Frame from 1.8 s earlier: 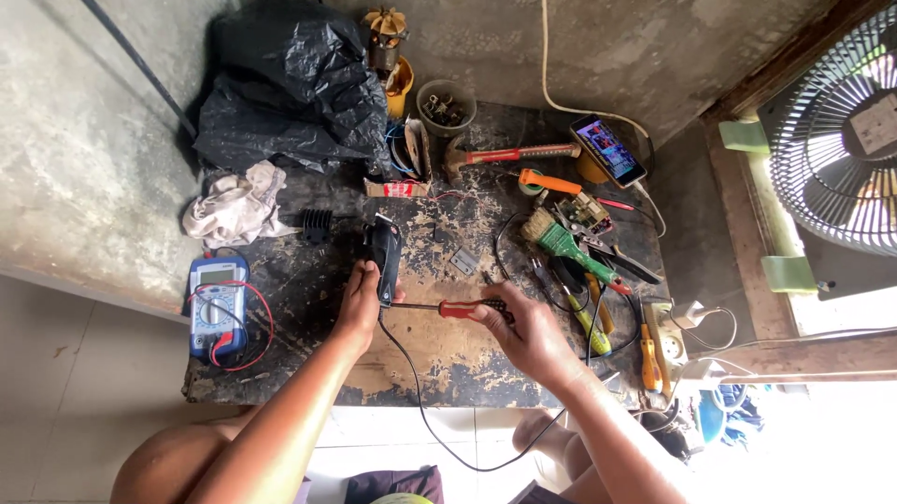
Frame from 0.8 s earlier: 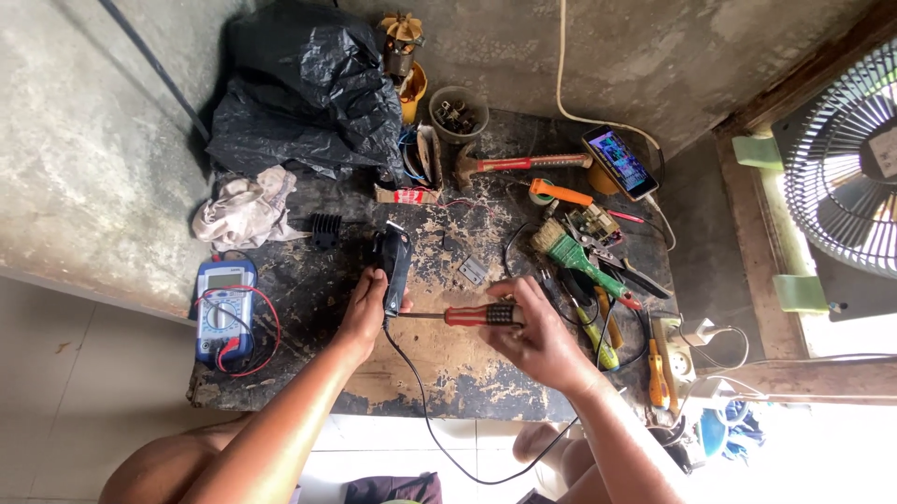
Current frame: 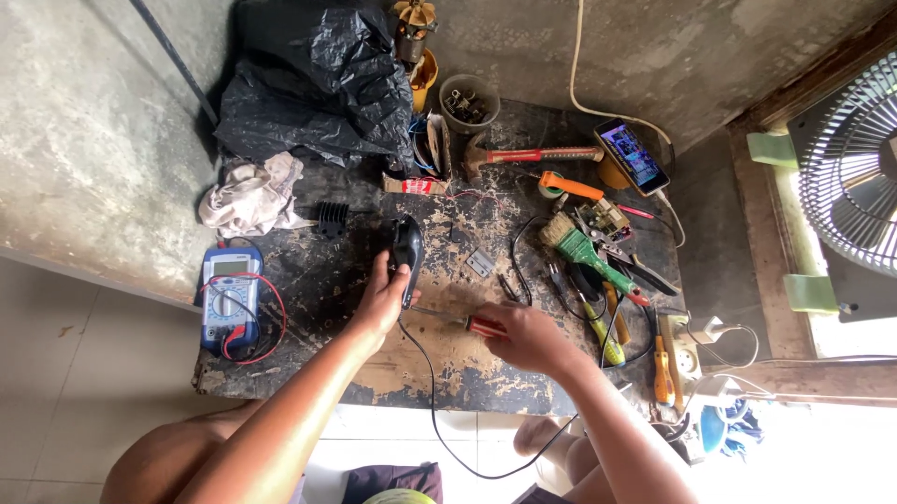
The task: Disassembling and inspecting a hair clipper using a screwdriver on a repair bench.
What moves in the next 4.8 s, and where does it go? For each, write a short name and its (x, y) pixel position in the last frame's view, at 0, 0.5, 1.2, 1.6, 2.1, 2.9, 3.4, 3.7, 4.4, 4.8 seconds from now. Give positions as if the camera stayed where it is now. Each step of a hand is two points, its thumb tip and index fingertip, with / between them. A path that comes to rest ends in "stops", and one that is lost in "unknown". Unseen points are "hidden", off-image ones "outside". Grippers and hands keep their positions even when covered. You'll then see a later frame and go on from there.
screwdriver with red patterned handle: (478, 323) (475, 317) (489, 313) (507, 314) hidden hidden (522, 334) (495, 308) (483, 327) (483, 324)
right hand: (491, 346)/(479, 323) (475, 324)/(467, 316) (483, 328)/(477, 305) (447, 299)/(450, 286) (463, 283)/(459, 277) (471, 278)/(473, 276) (481, 285)/(479, 270) (463, 306)/(457, 299) (423, 316)/(422, 314) (427, 315)/(423, 313)

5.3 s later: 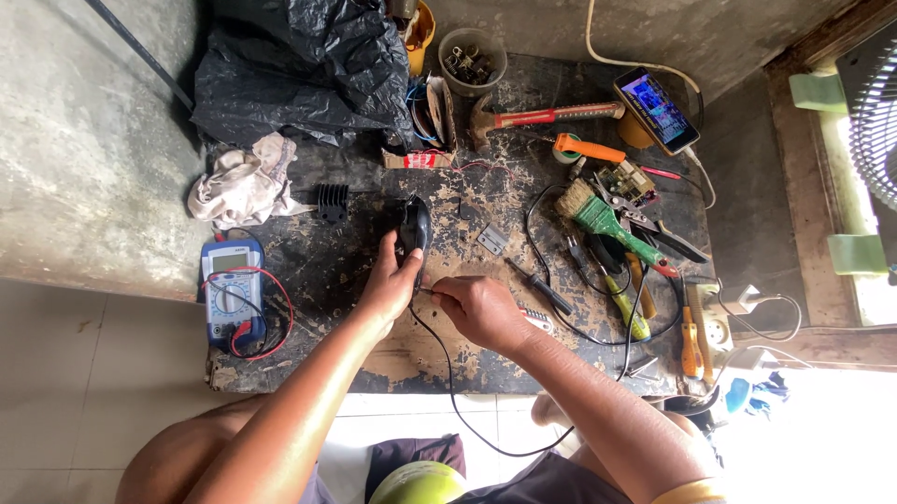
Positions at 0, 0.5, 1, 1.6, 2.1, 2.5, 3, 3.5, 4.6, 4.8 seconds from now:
black corded hair clipper: (413, 239) (413, 241) (412, 243) (411, 242) (433, 258) (430, 263) (424, 271) (427, 274) (436, 288) (432, 291)
screwdriver with red patterned handle: (499, 307) hidden hidden (542, 296) (521, 294) stops
left hand: (418, 251)/(403, 229) (419, 251)/(402, 231) (409, 252)/(402, 236) (396, 256)/(405, 228) (429, 279)/(421, 234) (436, 289)/(419, 244) (435, 285)/(412, 252) (435, 288)/(414, 243) (442, 318)/(434, 254) (451, 305)/(439, 246)
right hand: (438, 299)/(435, 297) (464, 282)/(454, 277) (475, 269)/(478, 262) (524, 262)/(528, 228) (452, 275)/(455, 266) (423, 301)/(429, 268) (413, 314)/(419, 274) (423, 309)/(423, 274) (429, 311)/(437, 282) (429, 307)/(430, 280)

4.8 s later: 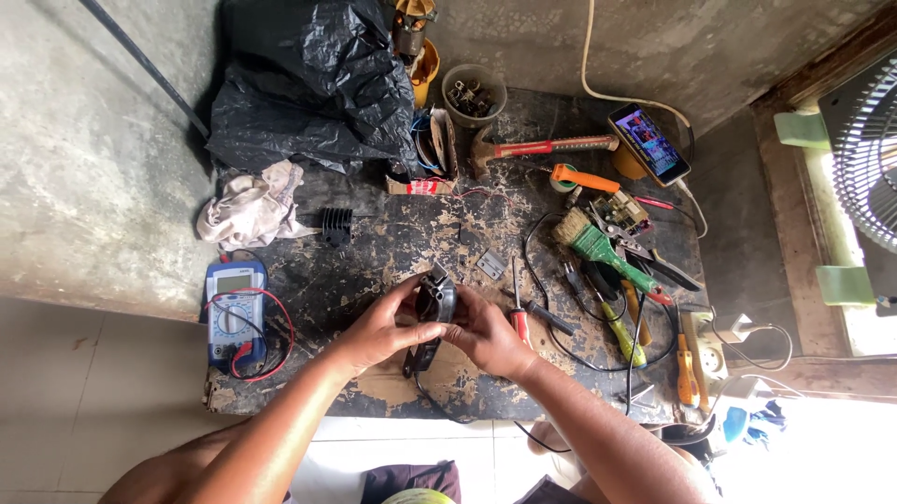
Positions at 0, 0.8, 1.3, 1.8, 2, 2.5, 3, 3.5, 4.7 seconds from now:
black corded hair clipper: (432, 314) (412, 304) (403, 308) (401, 300) (405, 301) (414, 300) (422, 302) stops
screwdriver with red patterned handle: (519, 316) (519, 328) (534, 327) (512, 314) (510, 315) (505, 319) (506, 320) (527, 321) (523, 320)
left hand: (450, 327)/(439, 269) (436, 318)/(409, 277) (428, 307)/(412, 276) (426, 290)/(417, 270) (426, 294)/(413, 269) (443, 298)/(416, 270) (451, 299)/(423, 270) (452, 301)/(426, 268) (442, 296)/(426, 267)
right hand: (428, 330)/(430, 303) (503, 305)/(520, 289) (518, 296)/(524, 297) (485, 314)/(476, 308) (478, 313)/(468, 306) (478, 317)/(475, 325) (479, 317)/(473, 324) (484, 317)/(479, 302) (470, 307)/(474, 307)

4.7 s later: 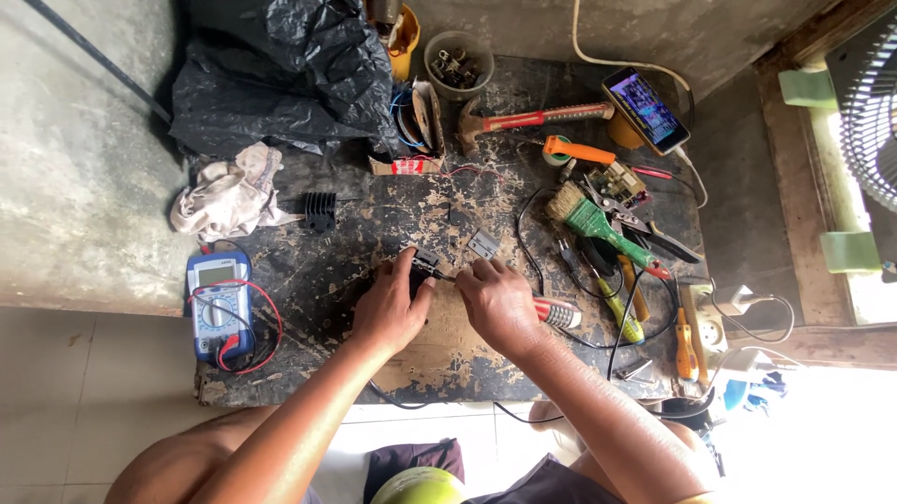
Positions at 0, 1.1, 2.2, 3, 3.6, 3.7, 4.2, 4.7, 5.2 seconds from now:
left hand: (431, 279)/(414, 250) (429, 278)/(413, 252) (430, 293)/(409, 251) (425, 288)/(398, 250) (425, 295)/(401, 251) (426, 296)/(403, 251) (437, 308)/(410, 251) stops
right hand: (462, 289)/(466, 289) (451, 290)/(457, 293) (446, 282)/(452, 283) (437, 290)/(433, 270) (434, 282)/(429, 277) (435, 281)/(428, 276) (438, 287)/(433, 279) stops

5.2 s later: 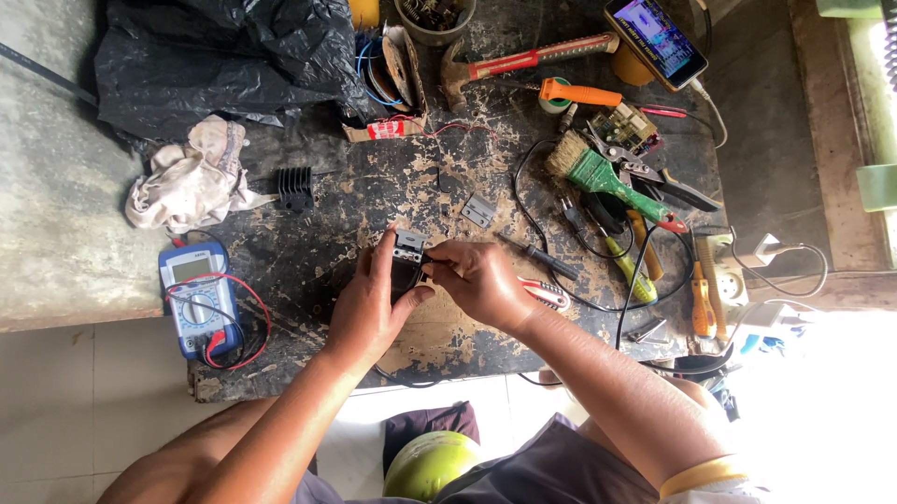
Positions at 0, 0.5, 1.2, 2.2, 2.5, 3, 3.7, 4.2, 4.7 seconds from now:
left hand: (432, 286)/(393, 226) (431, 287)/(393, 228) (431, 278)/(390, 227) (427, 289)/(390, 244) stops

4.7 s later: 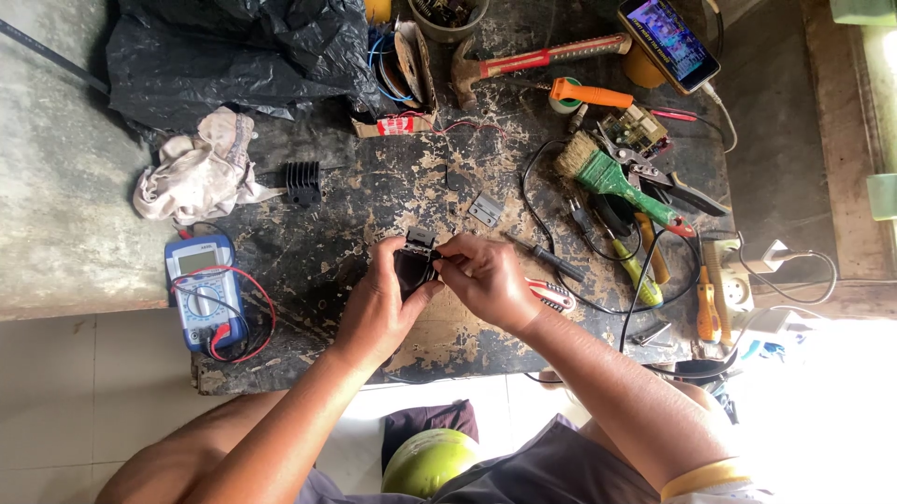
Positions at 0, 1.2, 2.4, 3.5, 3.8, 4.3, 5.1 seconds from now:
black corded hair clipper: (412, 266) (410, 264) (395, 274) (398, 275) (395, 273) stops
black plastic bag: (240, 55) (240, 55) (240, 55) (240, 55) (240, 55) outside (177, 31)
left hand: (437, 285)/(402, 244) (438, 281)/(404, 240) (428, 260)/(400, 236) (429, 252)/(409, 242) (432, 256)/(412, 244) (433, 254)/(414, 239) (431, 274)/(420, 241)
right hand: (441, 262)/(438, 254) (440, 260)/(437, 253) (512, 254)/(511, 247) (611, 234)/(615, 232) (595, 231)/(606, 223) outside outside

